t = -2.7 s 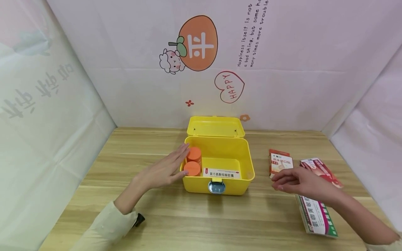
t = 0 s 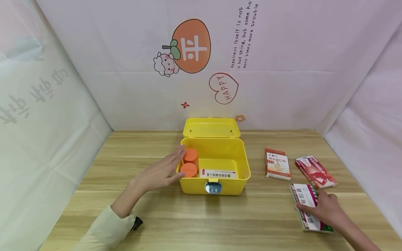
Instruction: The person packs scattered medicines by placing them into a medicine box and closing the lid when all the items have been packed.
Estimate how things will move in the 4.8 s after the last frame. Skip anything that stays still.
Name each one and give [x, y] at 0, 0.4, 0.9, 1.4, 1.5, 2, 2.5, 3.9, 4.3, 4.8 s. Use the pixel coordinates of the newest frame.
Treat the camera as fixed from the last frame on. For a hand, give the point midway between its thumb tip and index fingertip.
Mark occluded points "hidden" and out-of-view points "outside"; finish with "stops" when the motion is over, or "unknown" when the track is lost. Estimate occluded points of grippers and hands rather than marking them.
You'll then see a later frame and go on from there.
white, green and magenta medicine carton: [310, 208] [310, 206] [311, 205] [311, 205] [310, 204] [308, 203] [307, 200] [294, 186] [291, 183] [283, 178]

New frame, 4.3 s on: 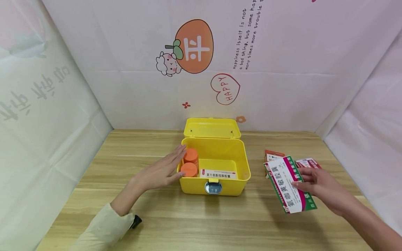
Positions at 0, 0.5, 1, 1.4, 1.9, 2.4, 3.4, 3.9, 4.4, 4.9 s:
white, green and magenta medicine carton: [291, 185] [284, 179] [278, 177] [273, 173] [267, 167] [262, 163] [250, 152] [244, 149] [237, 147] [231, 147]
right hand: [298, 177] [290, 173] [285, 170] [280, 165] [274, 160] [269, 157] [255, 148] [249, 145] [241, 142] [235, 142]

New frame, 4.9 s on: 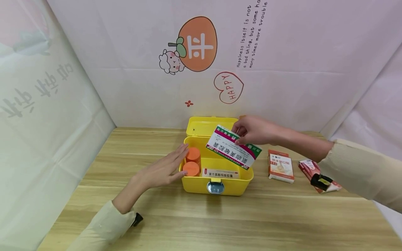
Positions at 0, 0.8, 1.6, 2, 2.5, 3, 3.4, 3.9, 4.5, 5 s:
white, green and magenta medicine carton: [234, 147] [228, 154] [225, 160] [224, 161] [224, 163] [224, 165] [222, 166] [221, 171] stops
right hand: [238, 142] [231, 149] [227, 156] [227, 157] [226, 159] [225, 161] [223, 163] [223, 170] [223, 168] [226, 161]

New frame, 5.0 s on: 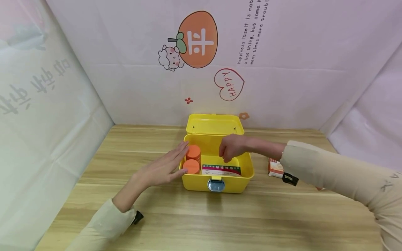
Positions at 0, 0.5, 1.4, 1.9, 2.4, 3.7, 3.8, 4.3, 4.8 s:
orange and white bandage box: [275, 167] [275, 167] [275, 167] [275, 167] [275, 167] [287, 167] [287, 167] [285, 166] [284, 164]
right hand: [226, 160] [232, 154] [252, 149] [264, 150] [277, 155] [289, 163] [289, 165] [287, 164] [287, 157]

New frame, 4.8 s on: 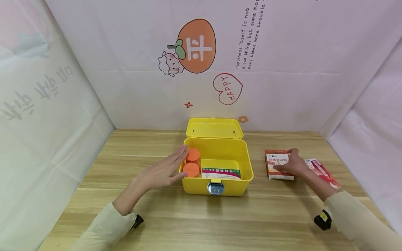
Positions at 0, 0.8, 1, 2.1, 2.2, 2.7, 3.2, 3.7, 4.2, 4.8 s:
orange and white bandage box: [280, 165] [279, 160] [280, 159] [282, 158] [282, 158] [282, 158] [284, 157] [284, 157] [283, 157] [279, 158]
right hand: [286, 160] [288, 155] [287, 156] [290, 154] [290, 154] [291, 152] [292, 152] [291, 152] [290, 151] [286, 151]

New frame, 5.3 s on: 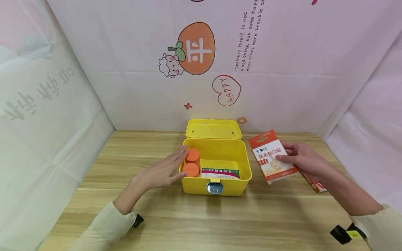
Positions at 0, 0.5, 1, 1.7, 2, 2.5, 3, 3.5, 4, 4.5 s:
orange and white bandage box: [273, 157] [267, 156] [262, 156] [252, 156] [249, 154] [244, 153] [239, 152] [233, 150] [228, 151] [227, 157]
right hand: [279, 150] [273, 150] [267, 150] [258, 148] [253, 149] [248, 149] [242, 148] [238, 146] [234, 147] [233, 149]

